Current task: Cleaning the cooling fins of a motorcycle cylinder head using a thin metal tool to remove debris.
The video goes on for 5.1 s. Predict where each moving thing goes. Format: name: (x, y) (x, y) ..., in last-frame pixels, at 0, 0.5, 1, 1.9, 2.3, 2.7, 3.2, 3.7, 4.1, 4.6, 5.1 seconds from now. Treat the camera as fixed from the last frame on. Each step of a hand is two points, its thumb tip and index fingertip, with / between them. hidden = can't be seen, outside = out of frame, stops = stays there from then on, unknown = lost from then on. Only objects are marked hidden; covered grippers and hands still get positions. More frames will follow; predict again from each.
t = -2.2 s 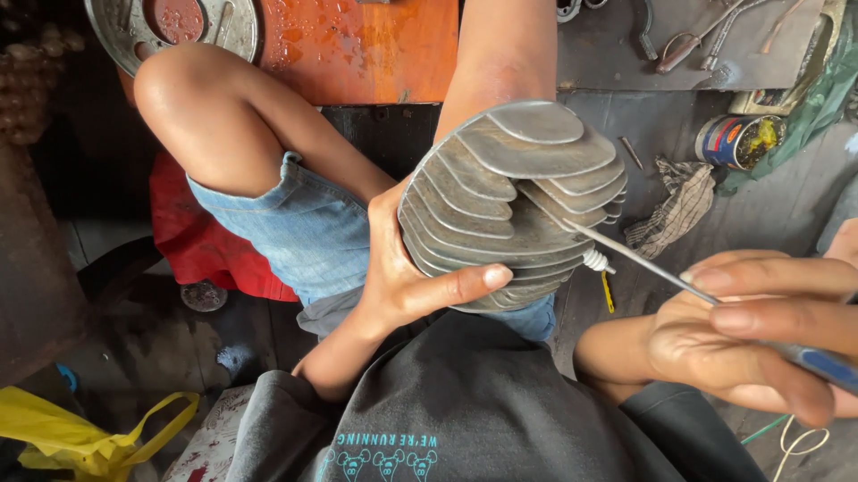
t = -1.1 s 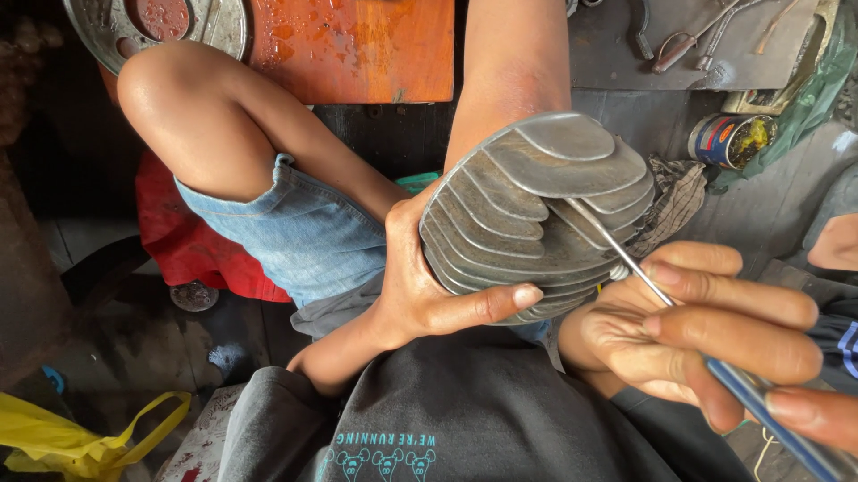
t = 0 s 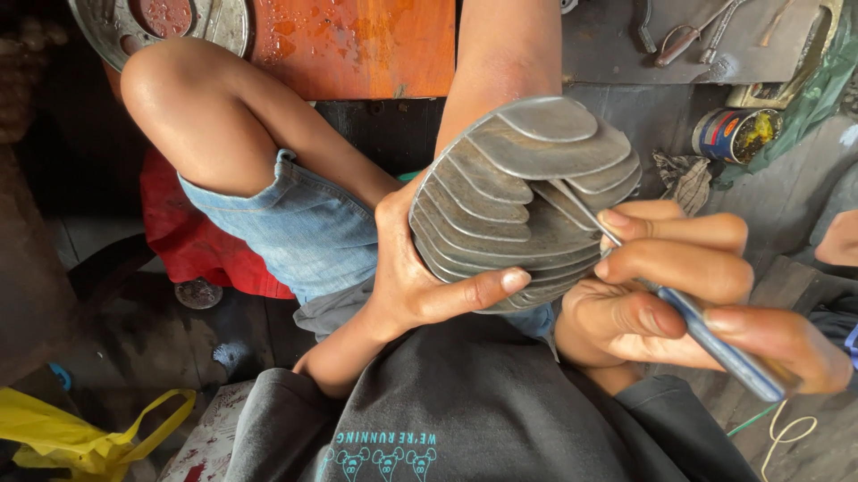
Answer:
finned metal cylinder head: (523, 204) (526, 212) (567, 206) (594, 208) (612, 208) (606, 226) (609, 225) (573, 219) (588, 215) (567, 202) (544, 202)
blue-handled screwdriver: (666, 289) (745, 257) (753, 250) (795, 283) (822, 255) (824, 366) (751, 313) (773, 355) (744, 363) (748, 280) (758, 297)
left hand: (511, 277)/(502, 195) (516, 284)/(511, 199) (562, 279)/(555, 202) (582, 280)/(584, 209) (605, 268)/(606, 197) (589, 272)/(609, 200) (590, 280)/(618, 195) (545, 278)/(569, 194) (559, 278)/(588, 192) (541, 251)/(552, 178) (501, 258)/(517, 169)
right hand: (655, 321)/(736, 299) (752, 280)/(847, 249) (746, 233)/outside (806, 252)/outside (820, 255)/outside (803, 415)/outside (750, 366)/(793, 342) (804, 432)/(791, 358) (778, 444)/(772, 379) (775, 323)/(797, 302) (762, 350)/(848, 317)

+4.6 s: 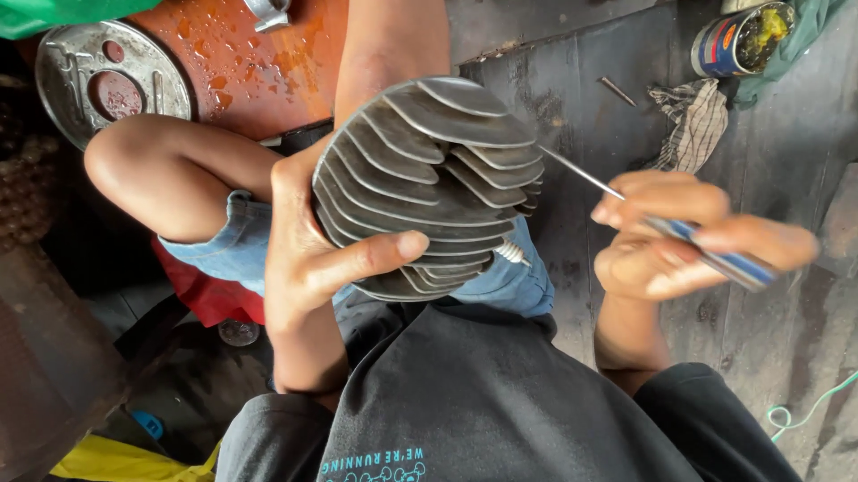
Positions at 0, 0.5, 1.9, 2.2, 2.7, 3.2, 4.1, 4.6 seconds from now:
blue-handled screwdriver: (657, 221) (664, 238) (633, 200) (683, 185) (620, 209) (681, 174) (649, 207) (674, 231)
left hand: (413, 241)/(407, 168) (384, 255)/(388, 167) (389, 255)/(383, 177) (363, 261)/(359, 179) (400, 253)/(394, 178) (385, 253)/(385, 167) (367, 262)/(374, 173) (369, 266)/(374, 181)
right hand: (687, 263)/(718, 234) (681, 295)/(757, 240) (631, 188)/(703, 198) (714, 210)/(743, 203) (619, 209)/(640, 173) (714, 191)/(744, 190) (683, 200)/(756, 229) (697, 247)/(738, 230)

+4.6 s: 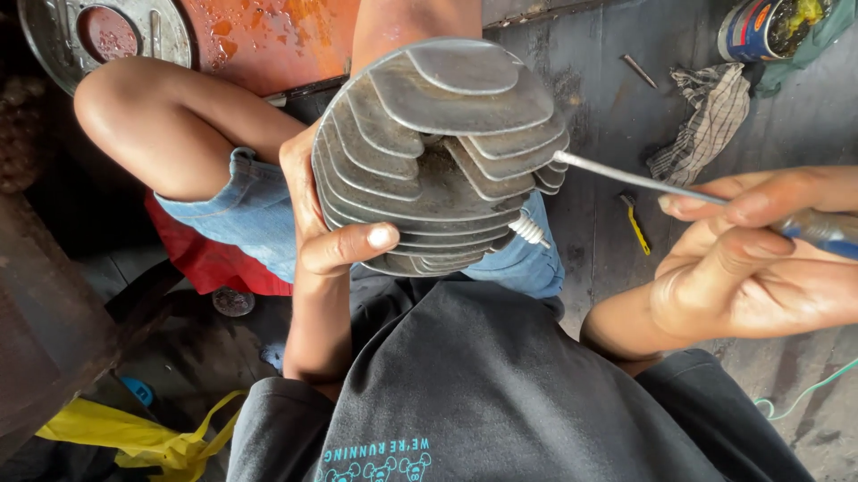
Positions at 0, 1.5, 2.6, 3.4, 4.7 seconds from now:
finned metal cylinder head: (440, 155) (445, 158) (448, 161) (472, 161) (489, 171)
blue-handled screwdriver: (737, 209) (705, 178) (667, 192) (716, 206) (726, 231)
left hand: (379, 232)/(388, 135) (407, 242)/(406, 141) (407, 238)/(406, 156) (425, 242)/(428, 169) (462, 258)/(464, 142)
right hand: (766, 229)/(817, 211) (751, 192)/(767, 180) (698, 174)/(745, 167) (767, 211)/(794, 226) (807, 256)/(764, 263)

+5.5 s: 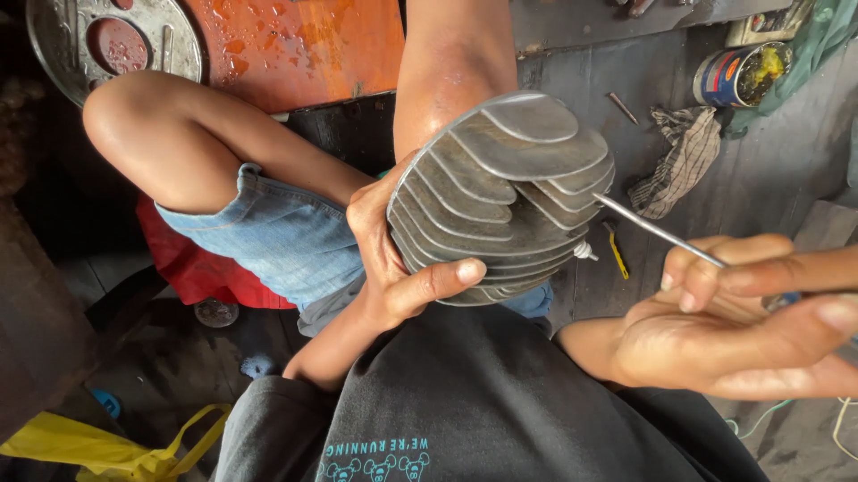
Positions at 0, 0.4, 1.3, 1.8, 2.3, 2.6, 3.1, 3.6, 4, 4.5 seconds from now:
blue-handled screwdriver: (744, 277) (718, 241) (738, 255) (731, 239) (739, 251) (735, 242) (715, 237) (729, 265) (743, 294) (717, 226)
left hand: (467, 270)/(469, 169) (473, 269)/(470, 177) (481, 273)/(484, 182) (479, 273)/(475, 178) (474, 264)/(471, 176) (476, 266)/(472, 177) (474, 267)/(467, 174) (482, 269)/(476, 177) (484, 271)/(481, 177) (513, 244)/(501, 168)
right hand: (831, 301)/(806, 294) (742, 220)/(823, 225) (853, 307)/(827, 297) (758, 223)/(816, 225) (818, 259)/(831, 264) (832, 282)/(837, 289) (756, 221)/(834, 220) (809, 283)/(816, 275) (812, 308)/(766, 295) (738, 235)/(842, 238)

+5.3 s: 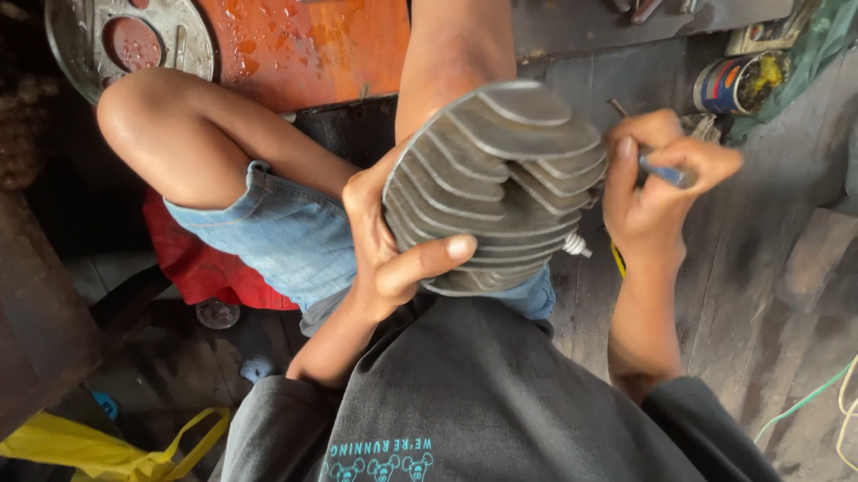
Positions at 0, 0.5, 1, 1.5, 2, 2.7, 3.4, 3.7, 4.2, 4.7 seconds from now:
blue-handled screwdriver: (660, 169) (731, 283) (710, 251) (686, 248) (701, 254) (721, 261) (696, 282) (676, 274) (685, 253) (672, 273)
left hand: (458, 245)/(469, 169) (446, 250)/(457, 168) (456, 252)/(462, 159) (460, 253)/(463, 175) (469, 256)/(472, 162) (470, 258)/(472, 171) (478, 253)/(480, 165) (468, 242)/(472, 164) (466, 235)/(466, 153) (473, 242)/(471, 164)
right hand: (640, 151)/(683, 170) (798, 341)/(830, 301) (772, 332)/(766, 235) (756, 266)/(726, 250) unknown

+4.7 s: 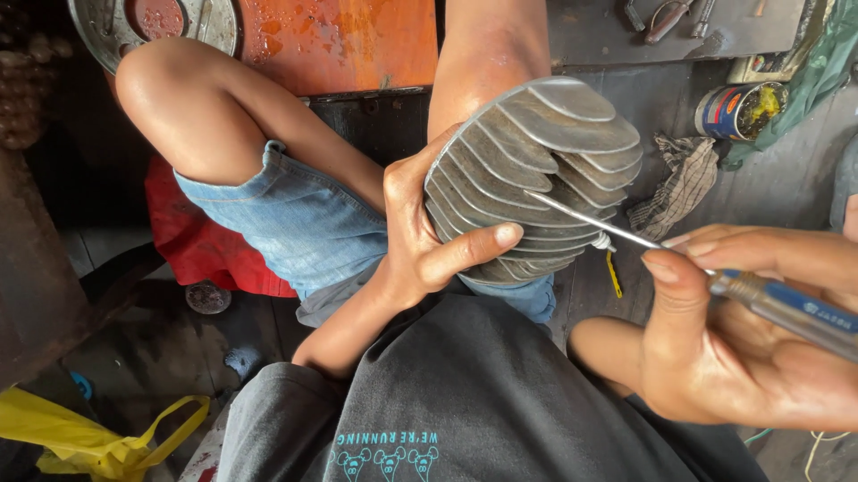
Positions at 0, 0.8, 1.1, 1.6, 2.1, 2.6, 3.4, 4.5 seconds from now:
finned metal cylinder head: (532, 178) (536, 186) (541, 187) (523, 207) (498, 217) (544, 245) (602, 253) (601, 247)
blue-handled screwdriver: (704, 273) (654, 277) (664, 302) (647, 275) (635, 290) (695, 296) (711, 230) (794, 239)
left hand: (508, 231)/(512, 153) (515, 239)/(521, 157) (520, 236)/(527, 157) (506, 246)/(510, 180) (498, 251)/(489, 172) (562, 271)/(565, 206) (601, 223)/(606, 227) (603, 221)/(604, 221)
right hand: (656, 234)/(709, 248) (613, 243)/(757, 323) (647, 267)/(798, 329) (599, 212)/(628, 231) (585, 221)/(597, 245) (651, 232)/(650, 233) (683, 222)/(753, 244) (789, 225)/outside

